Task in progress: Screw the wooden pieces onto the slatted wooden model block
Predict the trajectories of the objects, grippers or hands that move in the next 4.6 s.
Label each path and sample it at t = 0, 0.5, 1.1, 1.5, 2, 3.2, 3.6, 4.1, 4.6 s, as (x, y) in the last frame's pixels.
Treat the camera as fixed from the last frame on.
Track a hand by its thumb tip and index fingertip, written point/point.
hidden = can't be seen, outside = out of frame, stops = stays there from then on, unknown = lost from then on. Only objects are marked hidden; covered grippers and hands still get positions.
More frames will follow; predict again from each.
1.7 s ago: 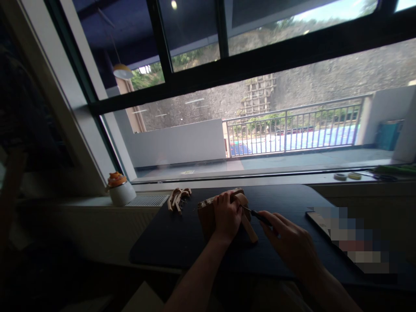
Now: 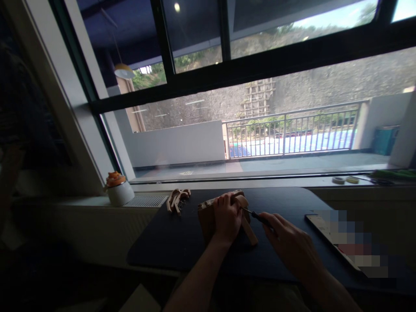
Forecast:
right hand: (268, 224)/(260, 216) (266, 222)/(263, 215) (270, 224)/(260, 214) (266, 224)/(261, 215) (271, 225)/(262, 215) (267, 223)/(262, 217) (266, 223)/(262, 218) (263, 222)/(256, 215) (259, 221)/(254, 214)

